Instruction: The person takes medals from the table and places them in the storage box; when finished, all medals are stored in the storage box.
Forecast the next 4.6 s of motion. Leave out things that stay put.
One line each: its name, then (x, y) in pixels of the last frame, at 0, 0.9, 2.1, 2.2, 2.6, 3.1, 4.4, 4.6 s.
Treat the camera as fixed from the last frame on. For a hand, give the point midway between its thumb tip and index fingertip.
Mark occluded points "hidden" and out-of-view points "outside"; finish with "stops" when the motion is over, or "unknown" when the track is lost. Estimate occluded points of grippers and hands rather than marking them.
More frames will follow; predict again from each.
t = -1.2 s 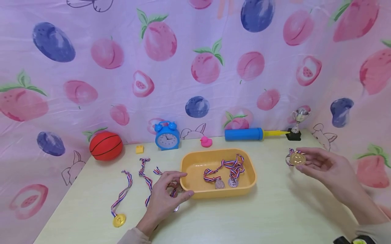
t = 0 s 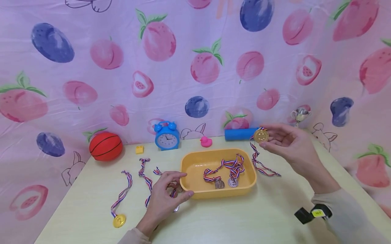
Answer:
gold medal with striped ribbon: (261, 136) (232, 128) (204, 119) (205, 120) (201, 127) (199, 141) (201, 167) (201, 171)
right hand: (257, 136) (230, 128) (204, 119) (204, 120) (201, 127) (198, 139) (200, 163) (200, 167)

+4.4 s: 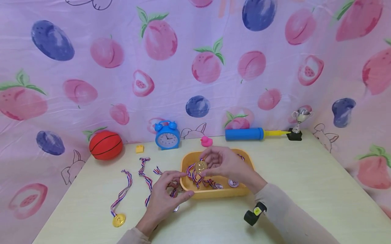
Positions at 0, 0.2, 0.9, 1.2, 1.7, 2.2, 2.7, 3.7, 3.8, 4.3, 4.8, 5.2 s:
gold medal with striped ribbon: (201, 167) (201, 171) (201, 177) (200, 179) (201, 181) (203, 186) stops
right hand: (201, 163) (200, 167) (200, 172) (199, 173) (200, 177) (201, 177) (204, 167) (243, 156) (244, 160) (243, 167) stops

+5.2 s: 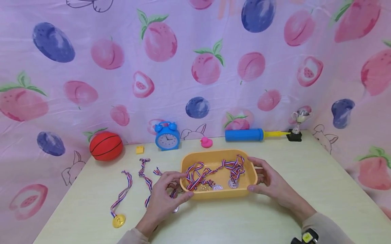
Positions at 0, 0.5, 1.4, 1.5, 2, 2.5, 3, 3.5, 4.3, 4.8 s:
silver medal with striped ribbon: (176, 209) (176, 209) (176, 209) (176, 209) (176, 209) (174, 205) (174, 204) (173, 200) (169, 196) (167, 192)
left hand: (191, 178) (186, 175) (179, 192) (179, 194) (179, 197) (178, 197) (179, 196) (174, 190) (173, 189) (171, 185)

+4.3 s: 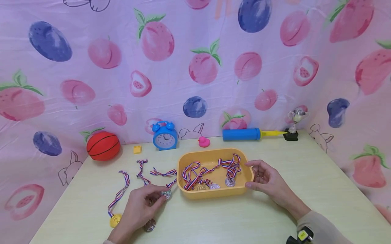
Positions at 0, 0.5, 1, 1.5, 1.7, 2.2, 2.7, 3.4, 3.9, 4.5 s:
silver medal with striped ribbon: (166, 195) (164, 191) (164, 186) (166, 175) (166, 171) (169, 159) (173, 147) (189, 122) (205, 134) (213, 153)
left hand: (170, 188) (168, 184) (168, 180) (169, 171) (169, 167) (173, 157) (177, 145) (191, 123) (206, 133) (213, 150)

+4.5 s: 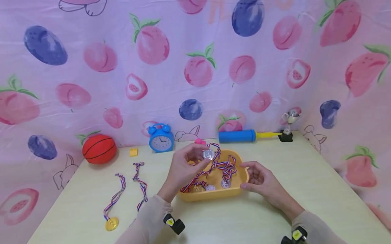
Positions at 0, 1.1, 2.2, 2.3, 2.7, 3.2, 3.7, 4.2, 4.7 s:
silver medal with striped ribbon: (208, 155) (216, 179) (216, 184) stops
left hand: (209, 152) (216, 174) (204, 170) (203, 168) (188, 160) (171, 166) (157, 181) (154, 197) (155, 204)

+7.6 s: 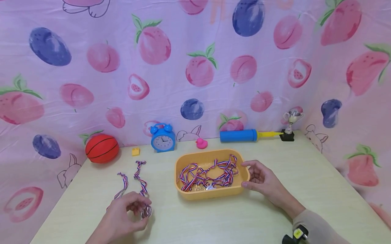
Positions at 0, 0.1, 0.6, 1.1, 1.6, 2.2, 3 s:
silver medal with striped ribbon: (146, 212) (146, 210) (150, 194) (156, 184) (162, 175) (172, 161) (190, 151)
left hand: (154, 204) (154, 203) (157, 190) (162, 180) (168, 171) (177, 158) (194, 149)

